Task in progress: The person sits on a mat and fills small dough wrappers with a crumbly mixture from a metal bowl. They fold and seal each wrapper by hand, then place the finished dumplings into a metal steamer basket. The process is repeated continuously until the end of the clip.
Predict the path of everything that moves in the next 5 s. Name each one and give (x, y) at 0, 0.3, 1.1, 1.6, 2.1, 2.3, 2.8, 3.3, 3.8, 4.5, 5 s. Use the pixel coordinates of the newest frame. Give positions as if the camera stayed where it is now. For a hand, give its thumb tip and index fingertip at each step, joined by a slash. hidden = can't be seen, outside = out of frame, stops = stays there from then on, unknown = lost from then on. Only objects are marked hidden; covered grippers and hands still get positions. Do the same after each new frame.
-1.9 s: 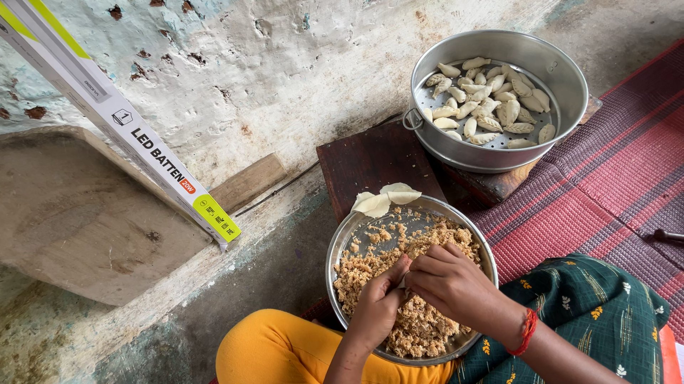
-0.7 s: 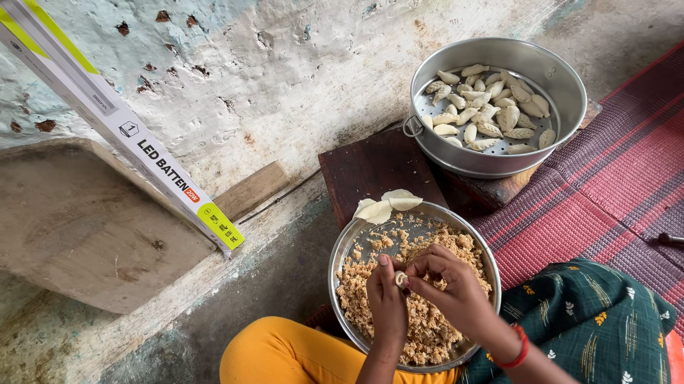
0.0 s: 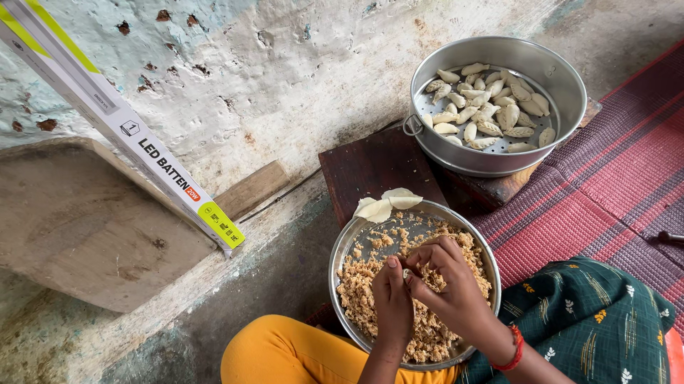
folded white dumpling: (406, 275) (402, 279) (403, 270) (407, 271) (403, 269) (405, 270) (405, 271) (410, 273) (404, 268) (403, 269) (471, 169)
left hand: (388, 260)/(415, 277) (378, 257)/(410, 275) (380, 263)/(419, 254) (384, 263)/(420, 259) (386, 265)/(416, 259) (390, 266)/(419, 260) (382, 264)/(420, 260) (391, 265)/(427, 260) (382, 267)/(418, 268) (380, 259)/(410, 249) (360, 257)/(385, 243)
right hand: (412, 280)/(415, 273) (413, 277)/(407, 267) (417, 287)/(420, 263) (420, 287)/(422, 271) (415, 287)/(418, 268) (416, 287)/(420, 272) (421, 284)/(424, 274) (419, 288)/(424, 275) (425, 307)/(413, 280) (424, 289)/(420, 264) (485, 154)/(467, 163)

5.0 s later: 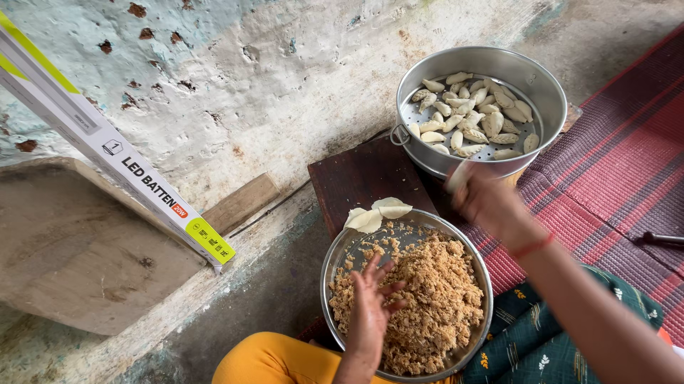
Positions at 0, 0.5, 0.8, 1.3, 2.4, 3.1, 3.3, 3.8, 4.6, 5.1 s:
folded white dumpling: (458, 178) (485, 143) stops
white dough wrapper: (394, 211) (393, 211) (383, 207) (388, 210) (329, 265) (352, 267) (343, 282) (348, 283) (363, 280) (370, 290)
left hand: (351, 271)/(377, 255) (334, 281)/(378, 273) (342, 280)/(379, 275) (348, 284)/(382, 279) (333, 266)/(336, 262) (352, 277)/(356, 262) (338, 273)/(349, 264) (339, 268)/(348, 262) (352, 264)/(362, 264) (354, 266)/(375, 272)
right hand: (472, 164)/(454, 173) (405, 220)/(396, 202) (397, 216)/(396, 205) (396, 199)/(415, 218) (368, 260)/(387, 250) (356, 273)/(358, 275) (357, 280)/(360, 282) (368, 263)/(371, 257) (395, 260)/(383, 239) (380, 291)/(371, 274)

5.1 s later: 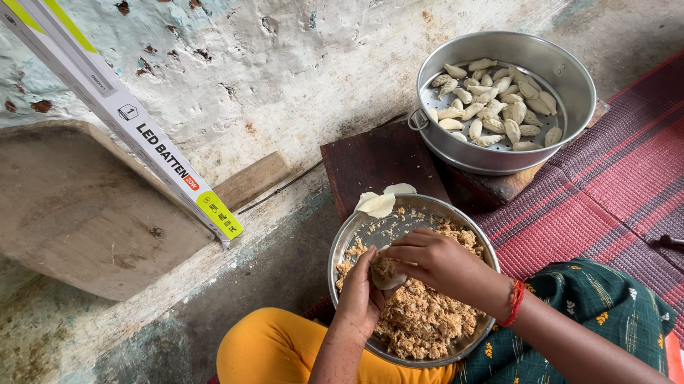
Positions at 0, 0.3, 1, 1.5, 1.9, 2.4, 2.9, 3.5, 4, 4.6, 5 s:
white dough wrapper: (387, 272) (387, 269) (391, 272) (384, 277) (392, 273) (402, 273) (406, 282) (403, 285) (408, 284) (409, 281) (414, 279)
left hand: (368, 249)/(388, 256) (380, 258)/(390, 256) (387, 261)/(396, 257) (374, 259)/(387, 266) (375, 257)/(395, 260) (395, 262)/(409, 256) (410, 272)/(412, 269) (407, 277)/(409, 273) (418, 282)/(420, 272) (415, 275)/(423, 268) (420, 286)/(426, 275)
right hand: (395, 274)/(386, 258) (402, 266)/(394, 257) (408, 271)/(407, 257) (383, 289)/(379, 264) (410, 264)/(403, 256) (421, 275)/(417, 272) (424, 274)/(425, 275) (431, 293)/(422, 278) (429, 281)/(426, 265) (431, 286)/(426, 272) (431, 281)/(428, 271)

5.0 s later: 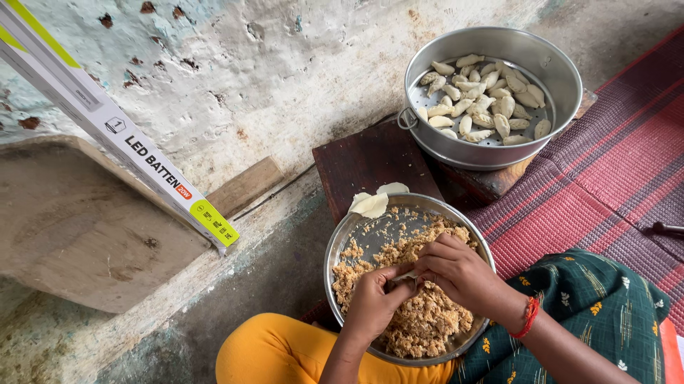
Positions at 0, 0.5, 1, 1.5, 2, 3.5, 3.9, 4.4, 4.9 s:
left hand: (412, 284)/(417, 273) (406, 270)/(417, 261) (410, 283)/(421, 274) (407, 273)/(414, 254) (407, 280)/(415, 256) (400, 282)/(399, 239) (404, 279)/(394, 238) (393, 279)/(403, 246) (368, 252)/(393, 246)
right hand: (422, 279)/(418, 269) (418, 283)/(417, 267) (424, 280)/(421, 272) (418, 283)/(417, 269) (420, 284)/(417, 269) (420, 285)/(415, 269) (416, 294)/(410, 276) (417, 297)/(411, 279) (407, 295)/(407, 275)

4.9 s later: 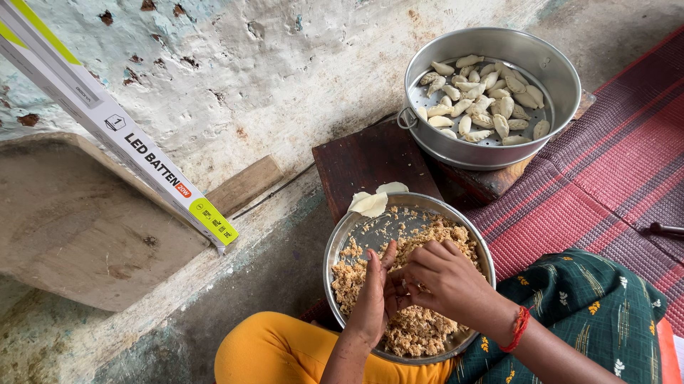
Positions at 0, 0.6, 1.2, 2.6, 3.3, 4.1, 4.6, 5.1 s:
white dough wrapper: (404, 284) (412, 272) (440, 242) (500, 102) stops
white dough wrapper: (359, 198) (359, 198) (359, 198) (338, 190) (372, 205) (386, 230) (393, 232) (405, 251)
left hand: (369, 252)/(394, 246) (360, 248)/(394, 243) (381, 250)/(409, 246) (323, 189)/(330, 189) (364, 202)/(367, 197) (369, 224)/(375, 211) (377, 231)/(387, 224) (398, 239)/(395, 218)
right hand: (407, 295)/(408, 275) (419, 271)/(410, 256) (451, 249)/(439, 238) (423, 260)/(409, 242) (387, 246)/(393, 236) (410, 222)/(400, 219) (416, 223)/(406, 224) (410, 241)/(405, 235)

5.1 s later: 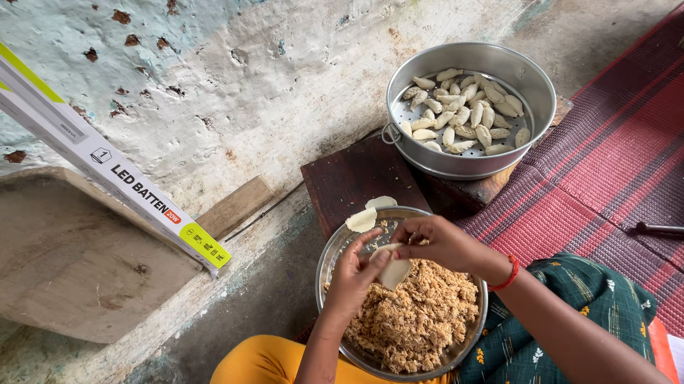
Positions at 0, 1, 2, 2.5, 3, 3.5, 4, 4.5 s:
white dough wrapper: (390, 266) (355, 269) (352, 269) (360, 269) (367, 260) (375, 262) stops
left hand: (384, 253)/(380, 232) (351, 260)/(356, 258) (336, 263)/(343, 257) (352, 261)/(352, 260) (351, 249)/(361, 247) (359, 247)/(377, 252) (367, 250)/(379, 260) (368, 254)/(372, 255)
right hand: (396, 255)/(390, 249) (395, 255)/(390, 251) (382, 257)/(379, 258) (398, 243)/(390, 233) (395, 243)/(395, 243) (384, 264)/(377, 253) (382, 273)/(375, 265) (408, 251)/(403, 242)

